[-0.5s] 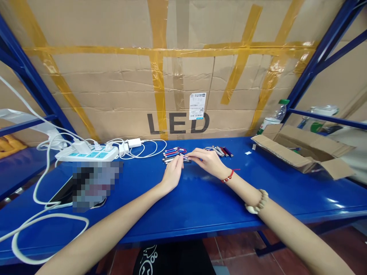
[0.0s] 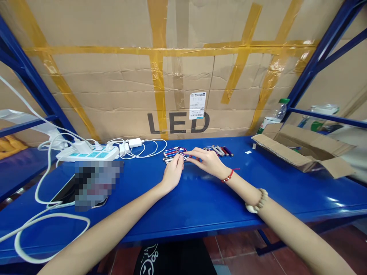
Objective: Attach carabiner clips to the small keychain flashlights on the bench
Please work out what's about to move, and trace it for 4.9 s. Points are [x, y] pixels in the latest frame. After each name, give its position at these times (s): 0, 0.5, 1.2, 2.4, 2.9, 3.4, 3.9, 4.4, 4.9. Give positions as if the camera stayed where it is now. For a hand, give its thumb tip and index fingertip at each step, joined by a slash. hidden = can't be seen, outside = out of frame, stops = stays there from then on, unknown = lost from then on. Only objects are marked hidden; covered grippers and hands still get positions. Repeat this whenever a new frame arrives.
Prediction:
blue keychain flashlight: [186, 159] [189, 162] [190, 164] [189, 164] [189, 162] [188, 164] [188, 161] [185, 153] [189, 149]
left hand: [182, 156]/[183, 166] [186, 159]/[185, 168] [185, 160]/[184, 169] [182, 160]/[181, 169] [183, 157]/[182, 166] [182, 160]/[182, 169] [183, 159]/[183, 168] [187, 158]/[187, 162] [192, 164]/[192, 164]
right hand: [188, 159]/[183, 154] [187, 165]/[184, 163] [189, 167]/[188, 168] [186, 167]/[191, 173] [185, 164]/[178, 159] [185, 168]/[183, 169] [185, 163]/[183, 167] [189, 155]/[183, 152] [192, 150]/[186, 147]

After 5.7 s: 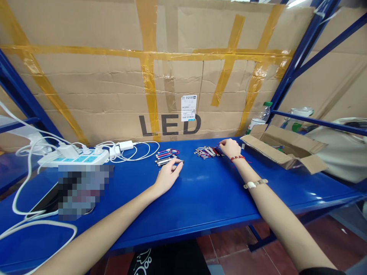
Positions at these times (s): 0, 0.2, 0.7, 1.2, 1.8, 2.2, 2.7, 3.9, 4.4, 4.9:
purple keychain flashlight: hidden hidden hidden [176, 163] [176, 162] [177, 162] [177, 163] [171, 162] [177, 164] [191, 153]
left hand: [183, 164]/[183, 166] [183, 164]/[182, 166] [183, 164]/[183, 166] [181, 163]/[180, 163] [179, 162]/[182, 164] [180, 163]/[183, 163] [180, 162]/[182, 163] [176, 159]/[178, 163] [181, 163]/[183, 164] [178, 161]/[179, 159]
right hand: [222, 146]/[218, 145] [215, 143]/[213, 143] [202, 148]/[199, 145] [181, 159]/[178, 160] [177, 159]/[178, 161] [178, 160]/[180, 161] [178, 160]/[180, 161] [199, 156]/[199, 156] [176, 178]/[177, 173] [190, 154]/[189, 158]

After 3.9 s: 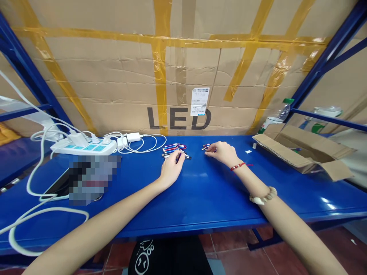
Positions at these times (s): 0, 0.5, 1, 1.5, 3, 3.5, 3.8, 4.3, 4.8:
purple keychain flashlight: [178, 157] [185, 160] [199, 149] [197, 159] [228, 149] stops
right hand: [207, 153]/[207, 153] [183, 173]/[183, 169] [199, 150]/[197, 154] [192, 165]/[192, 156] [227, 147]/[229, 147] [226, 147]/[225, 145] [225, 142]/[226, 142] [196, 154]/[193, 154] [197, 151]/[195, 148]

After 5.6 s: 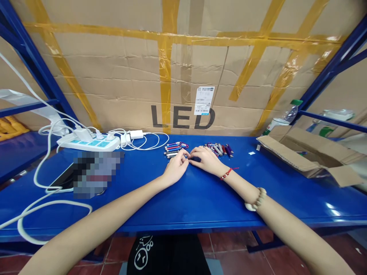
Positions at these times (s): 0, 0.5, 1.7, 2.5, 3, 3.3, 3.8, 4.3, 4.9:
left hand: [187, 161]/[190, 158] [186, 161]/[190, 157] [189, 155]/[189, 157] [186, 152]/[189, 151] [188, 153]/[188, 160] stops
right hand: [189, 161]/[189, 160] [191, 163]/[190, 163] [192, 152]/[189, 152] [191, 153]/[185, 145] [190, 158]/[185, 150] [190, 158]/[184, 152] [191, 159]/[186, 156] [190, 160]/[186, 157] [190, 160]/[187, 159]

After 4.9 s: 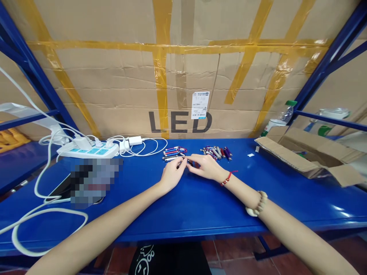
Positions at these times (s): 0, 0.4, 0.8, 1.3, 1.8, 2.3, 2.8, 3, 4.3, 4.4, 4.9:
right hand: [188, 164]/[184, 164] [188, 165]/[184, 163] [188, 165]/[184, 164] [188, 166]/[186, 167] [188, 166]/[186, 167] [188, 167]/[188, 168] [188, 167]/[187, 168] [188, 168]/[187, 169] stops

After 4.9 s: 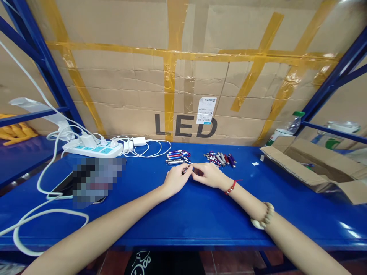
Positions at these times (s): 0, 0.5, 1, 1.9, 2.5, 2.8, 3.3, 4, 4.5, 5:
right hand: [192, 173]/[192, 175] [192, 173]/[193, 175] [192, 173]/[192, 175] [192, 170]/[185, 164] [191, 170]/[187, 168] [191, 170]/[189, 172] [191, 174]/[194, 177] [190, 170]/[184, 161] [191, 168]/[186, 162] [191, 169]/[191, 171]

